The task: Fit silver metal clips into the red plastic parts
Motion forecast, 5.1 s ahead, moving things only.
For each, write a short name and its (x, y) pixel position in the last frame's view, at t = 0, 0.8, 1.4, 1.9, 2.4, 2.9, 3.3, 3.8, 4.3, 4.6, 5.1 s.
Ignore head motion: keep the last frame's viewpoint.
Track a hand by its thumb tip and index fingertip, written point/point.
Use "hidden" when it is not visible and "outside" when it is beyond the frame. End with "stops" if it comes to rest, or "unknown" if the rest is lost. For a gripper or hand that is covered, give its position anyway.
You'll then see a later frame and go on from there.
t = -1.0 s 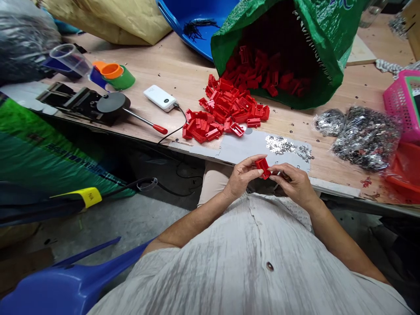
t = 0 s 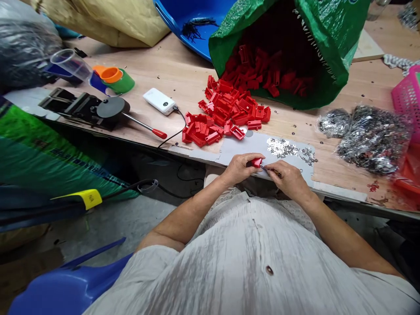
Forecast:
red plastic part: (257, 163) (255, 164) (262, 175) (265, 184) hidden hidden hidden hidden hidden hidden hidden
red plastic part: (238, 132) (238, 132) (238, 132) (238, 132) (238, 132) (238, 132) (239, 134) (258, 152) (264, 163) (265, 164) (270, 170)
small yellow-handled screwdriver: (273, 171) (271, 169) hidden hidden hidden hidden (326, 152) (315, 160) (317, 161) (316, 161) (299, 172)
silver metal clip: hidden hidden hidden hidden hidden hidden hidden hidden hidden (307, 159) (280, 168)
left hand: (262, 171)/(265, 159) (262, 171)/(262, 162) (260, 165)/(257, 173) (264, 176)/(259, 182) (264, 185)/(261, 179) (245, 149)/(246, 137) (236, 139)/(243, 130) (262, 158)/(259, 147) (269, 169)/(266, 158) (269, 169)/(268, 159) (271, 171)/(274, 165)
right hand: (269, 171)/(264, 169) (268, 170)/(263, 168) (270, 181)/(262, 169) (280, 177)/(271, 172) (303, 157)/(299, 155) (296, 152)/(295, 152) (320, 155)/(317, 154) (308, 161)/(306, 161) (310, 162)/(308, 160) (310, 161)/(307, 161) (285, 171)/(283, 169)

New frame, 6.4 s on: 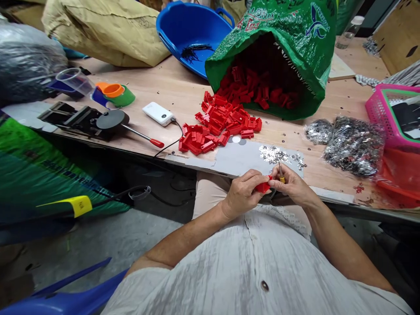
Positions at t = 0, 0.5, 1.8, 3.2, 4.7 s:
red plastic part: (263, 186) (263, 191) (251, 176) (254, 175) (251, 168)
small yellow-handled screwdriver: (281, 176) (280, 181) (275, 153) (275, 171) (261, 176)
left hand: (268, 188)/(270, 182) (271, 201)/(270, 187) (259, 182)/(253, 172) (262, 180)/(256, 172) (255, 176)/(258, 168)
right hand: (268, 180)/(273, 179) (270, 189)/(269, 180) (269, 156)/(267, 157) (266, 171)/(261, 169) (261, 176)/(258, 177)

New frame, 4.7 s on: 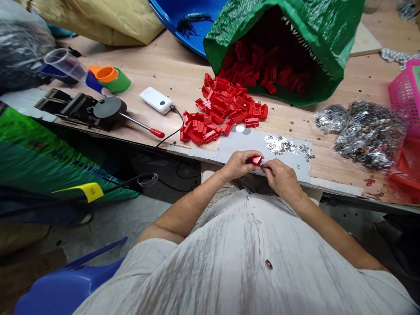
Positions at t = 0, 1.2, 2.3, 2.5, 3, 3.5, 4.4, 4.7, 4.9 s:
red plastic part: (256, 160) (261, 170) hidden hidden hidden hidden hidden hidden hidden
small yellow-handled screwdriver: (266, 168) hidden (322, 157) (322, 158) (319, 157) (326, 158) (313, 169) (287, 169) (284, 171)
silver metal clip: hidden hidden hidden hidden hidden hidden (296, 166) (271, 165) (268, 164)
left hand: (260, 169)/(264, 160) (258, 163)/(260, 167) (264, 178)/(260, 176) (265, 183)/(262, 178) (225, 142)/(226, 134) (232, 133)/(232, 122) (268, 176)/(262, 162) (269, 177)/(267, 163) (270, 178)/(268, 165)
right hand: (266, 169)/(262, 169) (269, 174)/(263, 164) (318, 159)/(317, 157) (317, 158)/(316, 158) (315, 157)/(314, 157) (318, 158)/(321, 154) (301, 166)/(300, 163) (274, 167)/(273, 166) (273, 168)/(271, 167)

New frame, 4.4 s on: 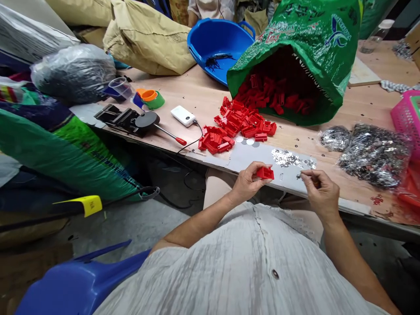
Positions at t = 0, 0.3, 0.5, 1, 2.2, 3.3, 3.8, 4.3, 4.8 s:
red plastic part: (265, 173) (267, 175) (268, 176) (269, 181) (271, 194) (266, 181) (265, 181) (268, 179) (269, 177)
small yellow-handled screwdriver: (314, 179) (290, 177) (287, 179) (288, 186) (287, 187) (311, 163) (306, 159) (296, 172) (296, 180)
silver metal clip: (299, 176) (276, 172) (273, 171) hidden hidden hidden hidden hidden hidden
left hand: (273, 181)/(268, 169) (274, 183)/(272, 170) (275, 184)/(273, 171) (275, 189)/(273, 177) (276, 199)/(280, 188) (271, 187)/(264, 178) (270, 186)/(262, 177) (276, 184)/(269, 175) (272, 179)/(271, 165)
right hand: (303, 176)/(303, 174) (279, 174)/(278, 174) (277, 175)/(276, 174) (279, 183)/(275, 181) (277, 189)/(284, 189) (308, 165)/(305, 165) (300, 162)/(300, 162) (286, 177)/(283, 175) (285, 181)/(279, 180)

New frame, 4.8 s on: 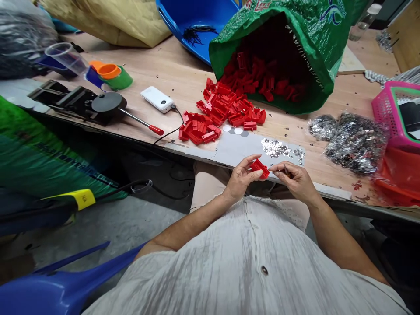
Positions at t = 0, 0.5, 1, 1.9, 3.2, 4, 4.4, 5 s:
red plastic part: (260, 169) (261, 170) (256, 163) (253, 160) (257, 172) (255, 179) (251, 183) hidden
small yellow-handled screwdriver: (287, 171) (283, 172) (279, 172) (264, 168) hidden hidden (310, 166) (306, 160)
left hand: (263, 172)/(261, 156) (264, 173)/(266, 157) (264, 171)/(262, 159) (259, 167)/(262, 158) (251, 163)/(258, 165) (254, 172)/(254, 174) (251, 181)/(252, 179) (243, 165)/(242, 166)
right hand: (275, 173)/(270, 171) (271, 179)/(266, 179) (276, 172)/(268, 162) (264, 168)/(259, 168) (268, 173)/(259, 166) (271, 173)/(265, 166) (305, 167)/(303, 163) (300, 162)/(298, 161)

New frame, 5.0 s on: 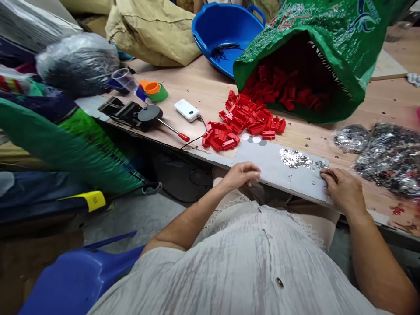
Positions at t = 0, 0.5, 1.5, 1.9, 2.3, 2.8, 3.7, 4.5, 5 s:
red plastic part: hidden hidden (273, 179) (277, 185) (276, 189) (276, 190) (275, 181) (275, 185) (267, 178)
small yellow-handled screwdriver: (330, 173) (335, 175) (310, 177) (301, 186) (299, 190) (301, 191) (295, 182) (292, 183) (293, 179)
left hand: (260, 174)/(260, 174) (236, 152)/(233, 147) (271, 172)/(277, 172) (277, 175)/(278, 179) (278, 177)/(279, 181) (278, 179)/(279, 181) (284, 190)/(282, 179) (279, 191)/(278, 181) (269, 183)/(267, 173)
right hand: (324, 175)/(321, 173) (327, 176)/(325, 175) (294, 178)/(293, 177) (288, 182)/(285, 182) (286, 186)/(282, 186) (289, 188)/(282, 185) (282, 185)/(290, 184) (281, 188)/(283, 181) (281, 180)/(282, 172)

